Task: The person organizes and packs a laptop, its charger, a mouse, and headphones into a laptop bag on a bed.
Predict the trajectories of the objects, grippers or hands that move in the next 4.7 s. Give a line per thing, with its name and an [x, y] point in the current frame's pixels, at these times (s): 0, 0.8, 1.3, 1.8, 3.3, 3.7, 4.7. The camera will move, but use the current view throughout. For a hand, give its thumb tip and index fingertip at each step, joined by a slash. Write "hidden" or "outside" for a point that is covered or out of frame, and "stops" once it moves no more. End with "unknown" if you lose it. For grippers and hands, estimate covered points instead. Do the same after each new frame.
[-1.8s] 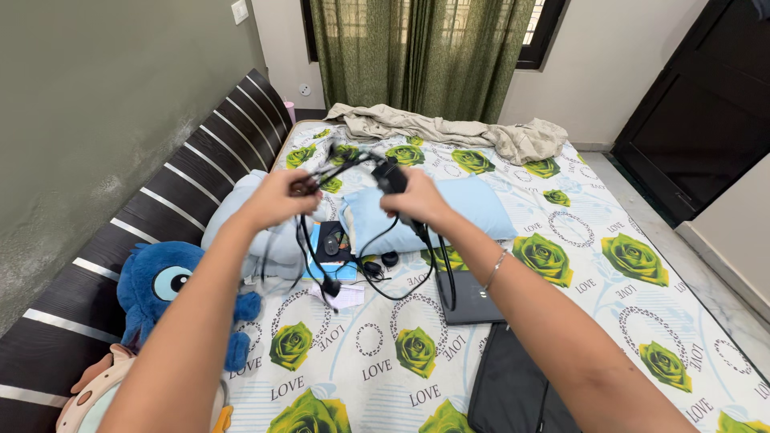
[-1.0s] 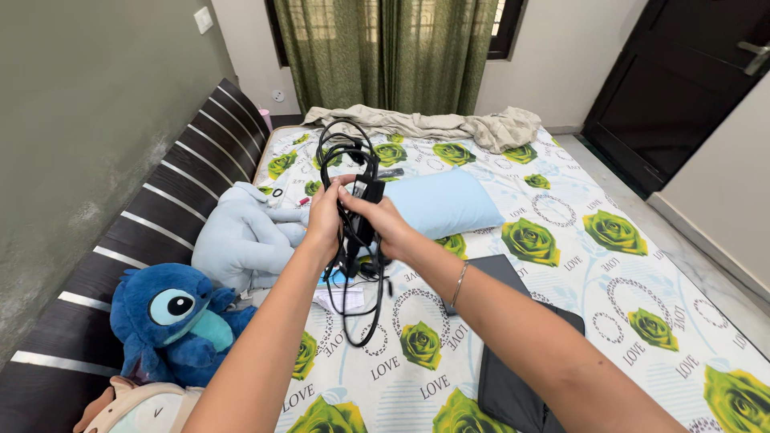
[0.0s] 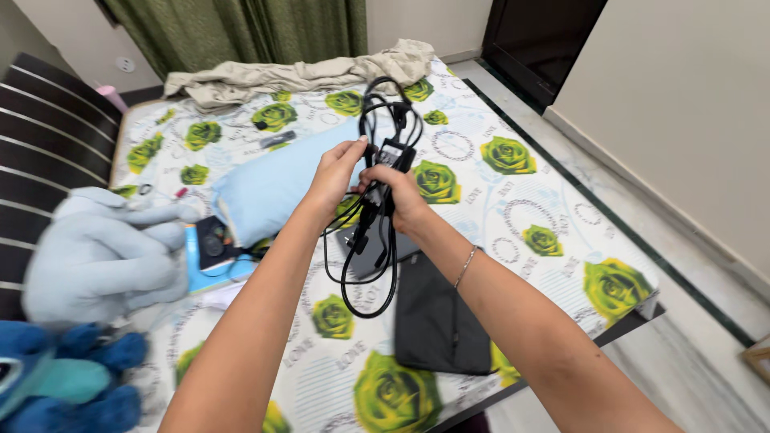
black laptop charger with cables: [383, 186] [514, 230] [505, 256] [497, 265] [444, 303] [436, 356] hidden
black laptop bag: [439, 315] [439, 315] [439, 315] [439, 315] [429, 316] [428, 321] [428, 327]
left hand: [359, 140]/[370, 153] [443, 252]/[440, 247] [460, 315]/[460, 302] [457, 319]/[436, 280] [425, 299]/[433, 274] [425, 298]/[436, 275] [428, 310]/[417, 285]
right hand: [368, 171]/[365, 172] [505, 213]/[508, 216] [494, 248]/[497, 252] [486, 257]/[491, 259] [441, 290]/[463, 295] [418, 295]/[404, 306] [415, 305]/[406, 317]

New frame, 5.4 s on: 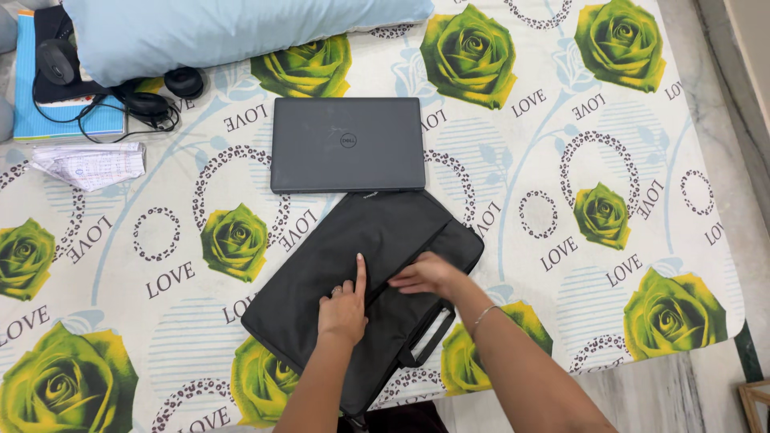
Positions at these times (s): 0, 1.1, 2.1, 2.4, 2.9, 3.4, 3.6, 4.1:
dark gray Dell laptop: [348, 144] [353, 138] [546, 114] [571, 179] [522, 217] [525, 216] [526, 215] [570, 201]
left hand: [367, 324]/[358, 259] [383, 297]/[368, 225] [396, 273]/[366, 210] [440, 267]/[415, 206] [486, 316]/[462, 234] [475, 318]/[467, 246] [459, 312]/[459, 249] [437, 274]/[434, 253]
right hand: [400, 273]/[394, 271] [375, 167]/[373, 174] [595, 102]/[589, 105] [597, 149]/[610, 139] [540, 209]/[555, 184] [505, 252]/[491, 256] [518, 239]/[505, 240] [562, 203]/[558, 199]

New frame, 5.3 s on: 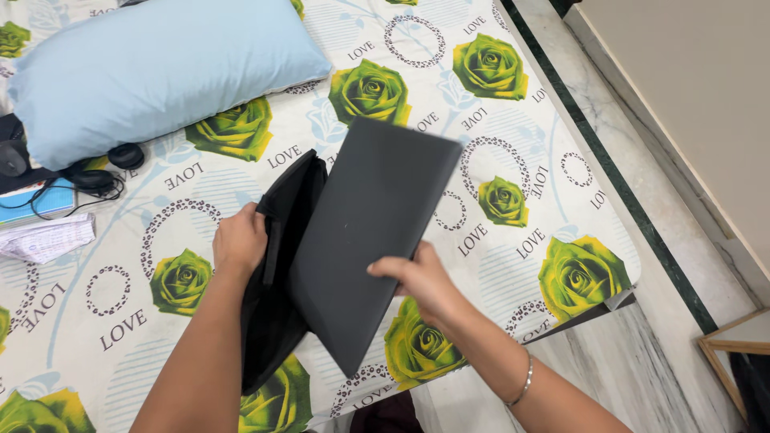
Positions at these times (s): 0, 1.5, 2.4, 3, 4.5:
black laptop bag: [277, 271] [64, 343] [96, 353] [84, 323] [84, 323]
left hand: [259, 214]/[259, 212] outside [66, 302]/[16, 265] [74, 296]/[58, 258] [57, 292]/[42, 247]
right hand: [375, 264]/[372, 252] [84, 327]/[113, 310] [161, 306]/[168, 297] [49, 211]/[37, 204] [36, 209]/outside

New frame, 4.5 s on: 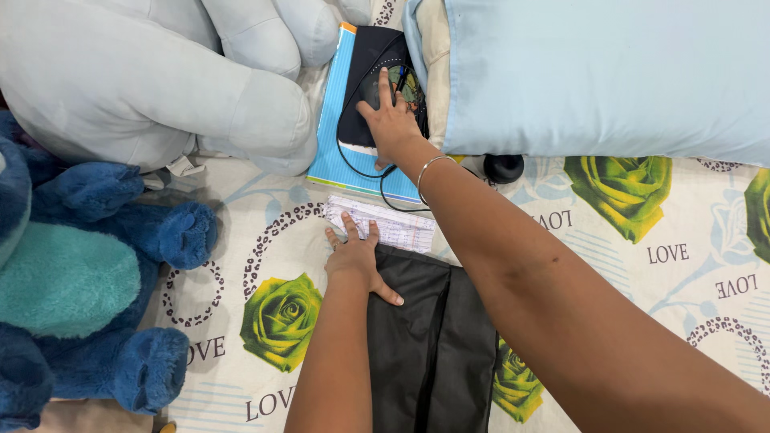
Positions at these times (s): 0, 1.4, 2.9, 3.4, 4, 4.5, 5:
black laptop bag: [409, 343] [409, 343] [397, 417] [396, 389] stops
dark gray computer mouse: [377, 93] [492, 350] [450, 345] hidden hidden hidden hidden
black wired headphones: [496, 170] [496, 170] [496, 170] [496, 170] [475, 190] [541, 312] outside
left hand: [397, 308]/[370, 219] [450, 309]/[456, 301] [409, 356]/[423, 311] [432, 365]/[421, 310] [449, 382]/[417, 312] [453, 388]/[417, 316] outside/[587, 394]
right hand: [383, 170]/[361, 107] [518, 380]/[500, 329] [455, 355]/[448, 325] [429, 330]/[428, 311] [487, 250]/[482, 237] [635, 357]/[612, 342] unknown

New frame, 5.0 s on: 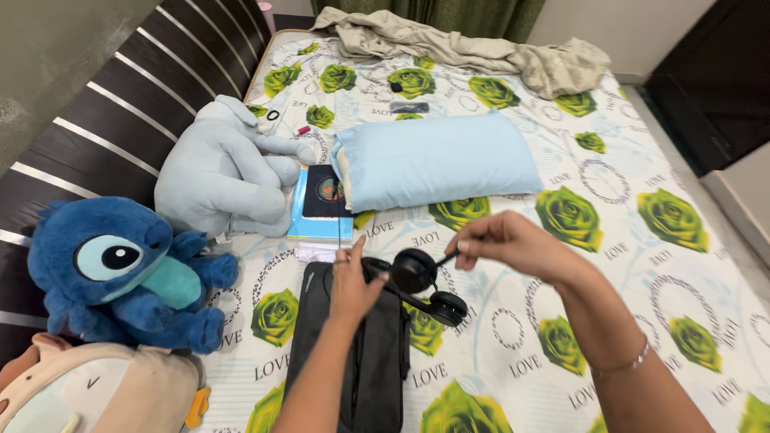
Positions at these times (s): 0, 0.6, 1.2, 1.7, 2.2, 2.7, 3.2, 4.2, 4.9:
black wired headphones: [419, 286] [458, 286] [499, 292] [529, 251] [581, 188] [698, 206] outside [653, 164] [670, 140]
left hand: [384, 279]/[365, 241] [424, 255]/[434, 248] [474, 253]/[478, 231] [393, 212]/[399, 210] [426, 234]/[420, 228] [449, 133]/[442, 151] unknown
right hand: [463, 247]/[451, 251] [515, 275]/[513, 250] [487, 277]/[487, 260] [586, 252]/[577, 256] outside outside outside outside/[750, 75] outside

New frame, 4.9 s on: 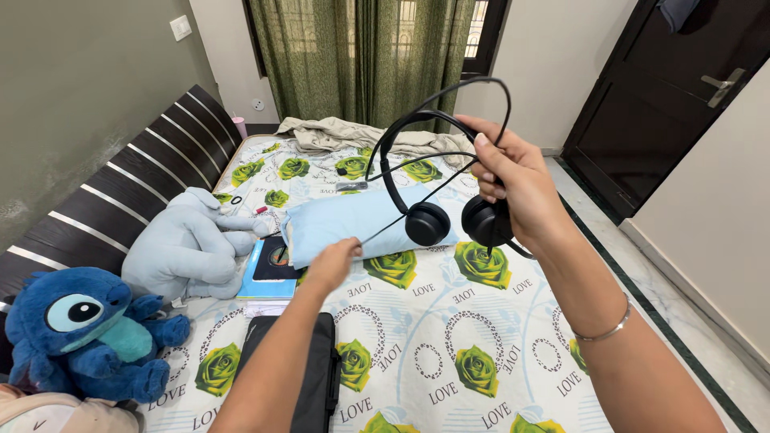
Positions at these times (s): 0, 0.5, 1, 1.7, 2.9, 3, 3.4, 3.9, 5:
black wired headphones: [443, 186] [449, 183] [429, 228] [453, 208] [322, 201] [312, 203] [298, 198] [326, 255] [356, 230]
left hand: [349, 253]/[358, 251] [208, 70]/[223, 73] [173, 81]/[185, 85] [279, 135]/[288, 139] [261, 135]/[276, 152] [246, 143]/[263, 158] [234, 149]/[250, 161] [354, 198]/[349, 203] [291, 170]/[297, 186]
right hand: [477, 137]/[455, 124] [478, 139]/[460, 130] [432, 226]/[449, 211] [469, 162]/[463, 182] [374, 264]/[373, 252] [376, 259]/[371, 255] [350, 294]/[338, 290] [325, 285]/[337, 278] [365, 281]/[363, 282]

